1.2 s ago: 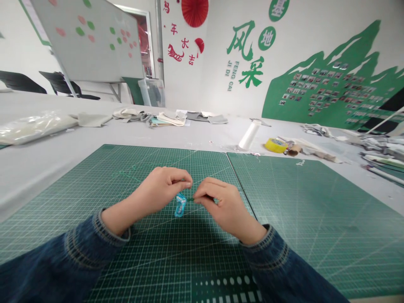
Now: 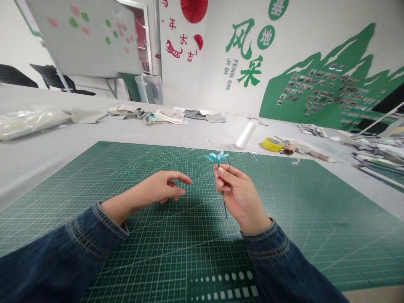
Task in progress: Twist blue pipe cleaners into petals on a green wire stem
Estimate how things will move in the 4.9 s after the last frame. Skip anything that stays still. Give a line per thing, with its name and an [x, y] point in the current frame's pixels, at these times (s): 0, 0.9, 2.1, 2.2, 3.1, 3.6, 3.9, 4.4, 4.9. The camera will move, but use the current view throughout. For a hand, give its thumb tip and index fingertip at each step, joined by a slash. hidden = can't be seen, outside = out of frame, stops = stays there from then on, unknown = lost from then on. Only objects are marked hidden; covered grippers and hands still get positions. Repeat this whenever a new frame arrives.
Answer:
blue pipe cleaner flower on green wire stem: [218, 161] [230, 156] [197, 170] [196, 170] [212, 162] [204, 164] [193, 176] [169, 200] [189, 164]
thin green thread: [129, 172] hidden [135, 173] [135, 173] [137, 173] [139, 173] [137, 173] stops
left hand: [186, 191]/[191, 185] [169, 175]/[169, 177] [197, 177]/[197, 189] [199, 182]/[197, 191] [199, 194]/[197, 201] [204, 204]/[178, 205] [193, 194]/[168, 191] [184, 174]/[165, 182] [186, 175]/[173, 188]
right hand: [217, 170]/[217, 171] [229, 165]/[231, 168] [202, 178]/[203, 181] [201, 179]/[202, 181] [213, 171]/[214, 172] [209, 172]/[210, 177] [206, 179]/[203, 184] [185, 193]/[185, 198] [197, 171]/[198, 177]

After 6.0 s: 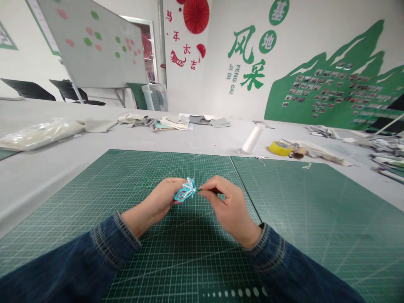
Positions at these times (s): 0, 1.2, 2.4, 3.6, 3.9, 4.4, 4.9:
blue pipe cleaner flower on green wire stem: [188, 190] [189, 195] [204, 172] [193, 181] [207, 171] [217, 166] [209, 171]
thin green thread: [146, 184] hidden [155, 184] [157, 186] [159, 185] [167, 196] [161, 191]
left hand: [193, 183]/[179, 193] [196, 186]/[169, 192] [205, 192]/[180, 200] [195, 184]/[194, 190] [198, 183]/[200, 189] [182, 176]/[182, 182] [194, 183]/[202, 173]
right hand: [202, 190]/[201, 195] [202, 192]/[199, 198] [210, 180]/[212, 185] [204, 189]/[205, 191] [211, 181]/[209, 177] [219, 176]/[217, 175] [212, 180]/[210, 180]

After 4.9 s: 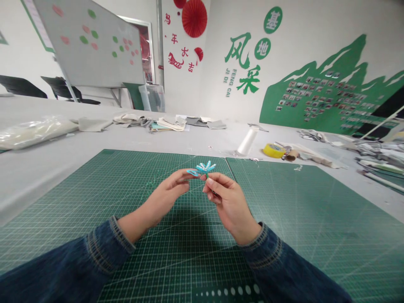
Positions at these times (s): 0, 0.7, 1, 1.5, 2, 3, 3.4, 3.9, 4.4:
thin green thread: [156, 191] [148, 184] [155, 181] hidden hidden [167, 208] [172, 212] [177, 209] [181, 206]
left hand: [189, 182]/[197, 173] [200, 209]/[193, 209] [196, 203]/[181, 208] [190, 186]/[187, 177] [181, 171]/[183, 208] [190, 187]/[182, 215] [186, 172]/[189, 191] [199, 191]/[183, 201] [191, 192]/[179, 203]
right hand: [207, 179]/[204, 180] [201, 182]/[199, 182] [209, 177]/[207, 176] [211, 177]/[209, 176] [212, 176]/[209, 176] [212, 176]/[209, 177] [210, 176]/[210, 177] [210, 179]/[208, 177] [212, 180]/[212, 186]

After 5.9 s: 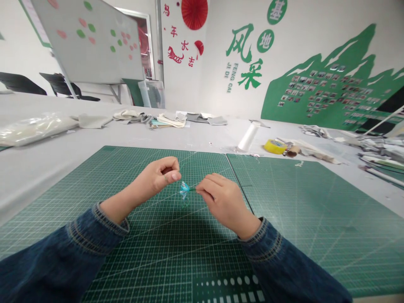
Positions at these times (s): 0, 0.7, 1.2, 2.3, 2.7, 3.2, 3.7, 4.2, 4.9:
blue pipe cleaner flower on green wire stem: [186, 189] [213, 159] [213, 159] [229, 151] [201, 166] [199, 168] [202, 167] [189, 187] [193, 179]
left hand: [184, 174]/[171, 179] [213, 245]/[198, 204] [177, 173]/[184, 175] [155, 158]/[154, 154] [196, 178]/[200, 170] [199, 196]/[198, 200] [206, 205]/[180, 204] [196, 194]/[172, 196] [192, 177]/[178, 196]
right hand: [200, 187]/[198, 195] [223, 169]/[220, 165] [228, 167]/[220, 167] [233, 160]/[233, 157] [208, 174]/[207, 171] [206, 175]/[206, 173] [211, 174]/[209, 174] [202, 187]/[199, 193] [201, 184]/[205, 185]

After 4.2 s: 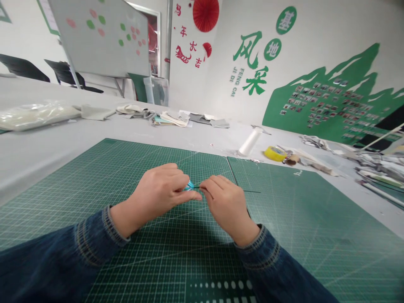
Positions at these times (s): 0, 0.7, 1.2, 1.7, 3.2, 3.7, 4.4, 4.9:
blue pipe cleaner flower on green wire stem: [191, 186] [196, 178] [213, 162] [217, 160] [212, 164] [214, 163] [200, 169] [192, 183]
left hand: [197, 194]/[173, 194] [195, 177]/[179, 194] [207, 195]/[179, 199] [181, 174]/[185, 166] [200, 211]/[195, 205] [203, 204]/[196, 181] [209, 217]/[191, 222] [186, 169]/[170, 193]
right hand: [204, 187]/[200, 193] [204, 184]/[208, 186] [215, 173]/[214, 170] [220, 169]/[220, 167] [215, 172]/[215, 170] [218, 171]/[217, 170] [213, 177]/[211, 181] [206, 185]/[203, 191]

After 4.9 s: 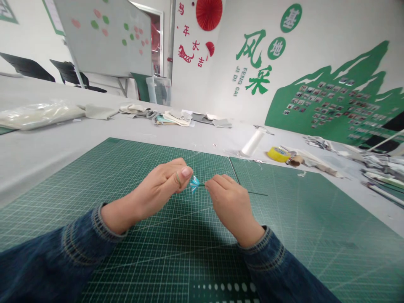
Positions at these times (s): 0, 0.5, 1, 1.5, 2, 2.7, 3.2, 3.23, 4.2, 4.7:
blue pipe cleaner flower on green wire stem: [196, 183] [206, 174] [212, 168] [257, 152] [231, 157] [204, 170] [208, 169] [208, 170] [206, 175] [217, 164]
thin green thread: [178, 180] [191, 209] [179, 189] [183, 199] [186, 207] [186, 207] [187, 207] [187, 207] [186, 198] [186, 195]
left hand: [192, 170]/[175, 194] [210, 202]/[191, 219] [229, 250]/[212, 256] [185, 206]/[199, 223] [185, 180]/[193, 169] [203, 179]/[203, 190] [208, 192]/[189, 193] [207, 192]/[187, 192] [209, 212]/[214, 211] [174, 174]/[182, 177]
right hand: [210, 185]/[206, 192] [219, 179]/[214, 184] [227, 174]/[220, 175] [261, 161]/[261, 159] [239, 166]/[239, 166] [216, 177]/[214, 179] [221, 177]/[218, 180] [221, 177]/[218, 181] [220, 179]/[215, 183] [229, 172]/[227, 172]

